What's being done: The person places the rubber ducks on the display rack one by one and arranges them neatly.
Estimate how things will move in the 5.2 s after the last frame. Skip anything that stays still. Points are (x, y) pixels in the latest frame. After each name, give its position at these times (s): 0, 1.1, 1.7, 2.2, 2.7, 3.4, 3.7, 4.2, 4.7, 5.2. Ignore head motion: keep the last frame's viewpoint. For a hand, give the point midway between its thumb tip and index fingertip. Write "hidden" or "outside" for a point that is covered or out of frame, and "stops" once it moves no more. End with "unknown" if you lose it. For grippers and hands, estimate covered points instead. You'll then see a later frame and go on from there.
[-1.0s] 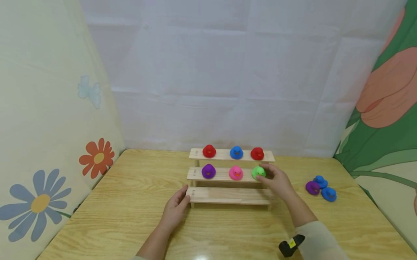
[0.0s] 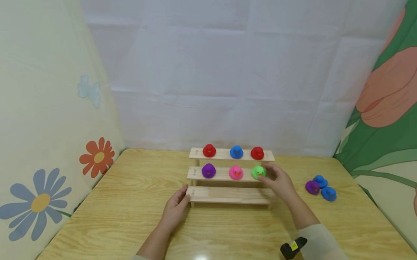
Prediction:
right hand: (246, 169) (272, 174) (289, 178) (301, 181) (308, 182) (313, 187) stops

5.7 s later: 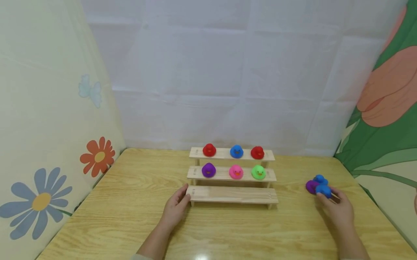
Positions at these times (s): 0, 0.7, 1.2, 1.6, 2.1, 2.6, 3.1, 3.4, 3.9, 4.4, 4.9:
blue rubber duck: (323, 191) (298, 188) (282, 189) (271, 190) (256, 191) (242, 192) (229, 192) (223, 192) (214, 192) (208, 192) (207, 192)
right hand: (308, 188) (282, 185) (268, 185) (256, 186) (241, 188) (227, 189) (214, 189) (208, 189) (199, 190) (193, 191) (191, 190)

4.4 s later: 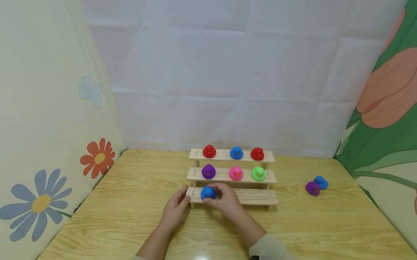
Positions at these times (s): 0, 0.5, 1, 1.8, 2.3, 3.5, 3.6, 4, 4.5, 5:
right hand: (193, 192) (191, 191) (192, 190) (205, 189) (220, 188) (265, 181) (269, 180) (282, 181) (292, 182) (295, 183)

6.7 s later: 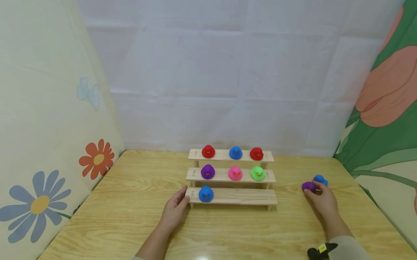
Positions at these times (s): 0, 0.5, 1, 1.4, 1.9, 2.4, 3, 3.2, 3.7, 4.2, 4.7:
purple rubber duck: (309, 187) (307, 187) (301, 186) (296, 187) (287, 187) (280, 190) (266, 192) (261, 194) (248, 194) (240, 195) (236, 195)
right hand: (294, 184) (292, 185) (286, 184) (281, 183) (273, 184) (265, 186) (251, 190) (246, 191) (233, 192) (225, 193) (221, 193)

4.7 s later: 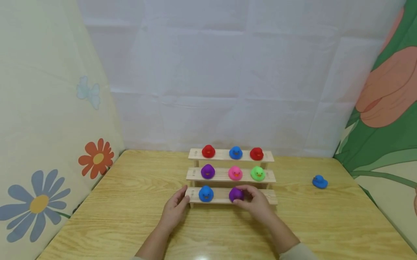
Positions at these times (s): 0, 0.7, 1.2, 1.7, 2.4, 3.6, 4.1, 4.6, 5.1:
right hand: (221, 193) (220, 192) (227, 190) (243, 188) (271, 182) (301, 179) stops

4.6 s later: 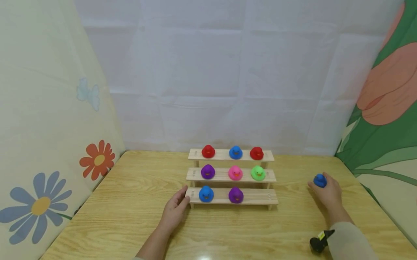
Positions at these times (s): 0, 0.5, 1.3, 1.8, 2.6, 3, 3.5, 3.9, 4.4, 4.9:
blue rubber duck: (320, 181) (319, 181) (316, 184) (307, 183) (292, 184) (284, 187) (272, 191) (264, 193) (260, 195) (258, 195)
right hand: (302, 176) (301, 177) (297, 180) (290, 178) (277, 180) (268, 182) (258, 187) (249, 190) (243, 192) (243, 192)

